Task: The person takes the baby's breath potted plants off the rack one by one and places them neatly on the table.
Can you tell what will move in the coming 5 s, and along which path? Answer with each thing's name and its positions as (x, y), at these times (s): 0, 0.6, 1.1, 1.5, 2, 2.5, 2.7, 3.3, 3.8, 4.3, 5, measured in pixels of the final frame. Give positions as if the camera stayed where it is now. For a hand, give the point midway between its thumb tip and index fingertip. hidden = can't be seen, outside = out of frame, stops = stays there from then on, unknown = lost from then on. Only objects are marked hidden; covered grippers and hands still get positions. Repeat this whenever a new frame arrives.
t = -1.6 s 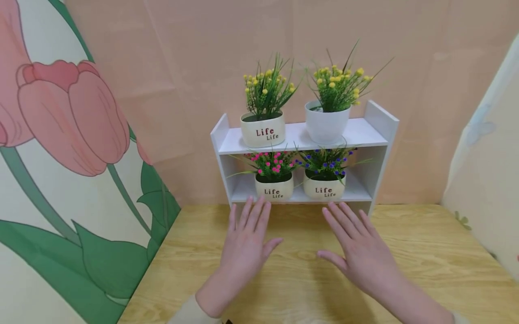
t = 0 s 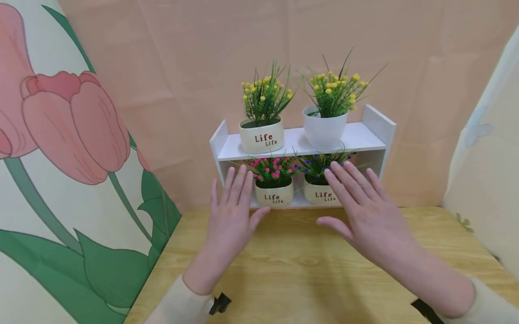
left hand: (269, 190) (262, 173) (259, 163) stops
right hand: (333, 196) (337, 172) (342, 160) (350, 152) (353, 138) (354, 125) (353, 122) (343, 118) (336, 120) (331, 120) (330, 120)

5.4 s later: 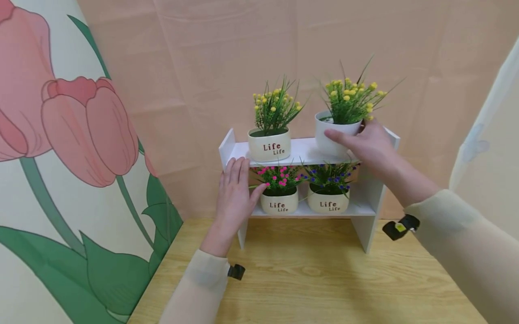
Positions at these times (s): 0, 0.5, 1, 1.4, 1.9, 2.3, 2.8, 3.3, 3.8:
yellow flowers in round white pot: (341, 121) (349, 123) (360, 137) (368, 152) (379, 172) (388, 192) (407, 206) (425, 220) (427, 227)
right hand: (343, 124) (352, 121) (367, 137) (372, 149) (384, 168) (392, 192) (412, 208) (427, 220) (428, 227)

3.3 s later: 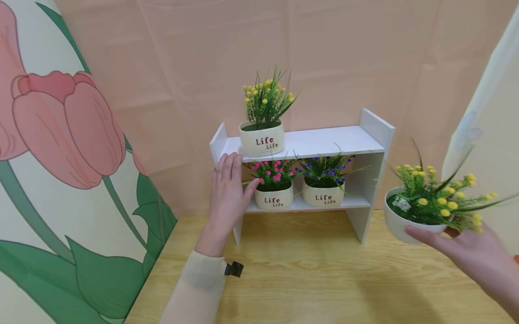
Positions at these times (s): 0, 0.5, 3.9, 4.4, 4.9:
yellow flowers in round white pot: (421, 212) (434, 224) hidden (431, 257) (423, 275)

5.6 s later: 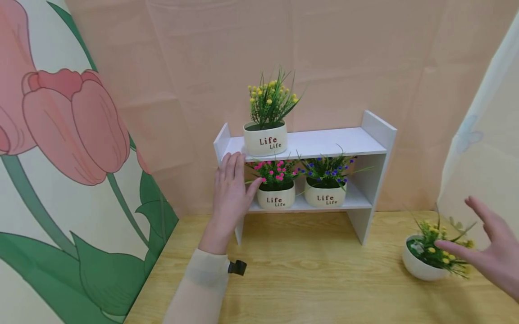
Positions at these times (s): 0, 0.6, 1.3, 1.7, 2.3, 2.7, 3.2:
right hand: (464, 217) (413, 189) (346, 154) (324, 140) (306, 131) (295, 126) unknown

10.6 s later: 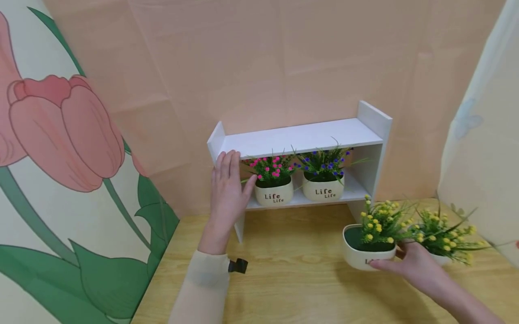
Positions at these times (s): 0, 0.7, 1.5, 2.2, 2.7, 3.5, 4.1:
right hand: (384, 243) (392, 249) (391, 260) (389, 253) (392, 250) (419, 248) (410, 237)

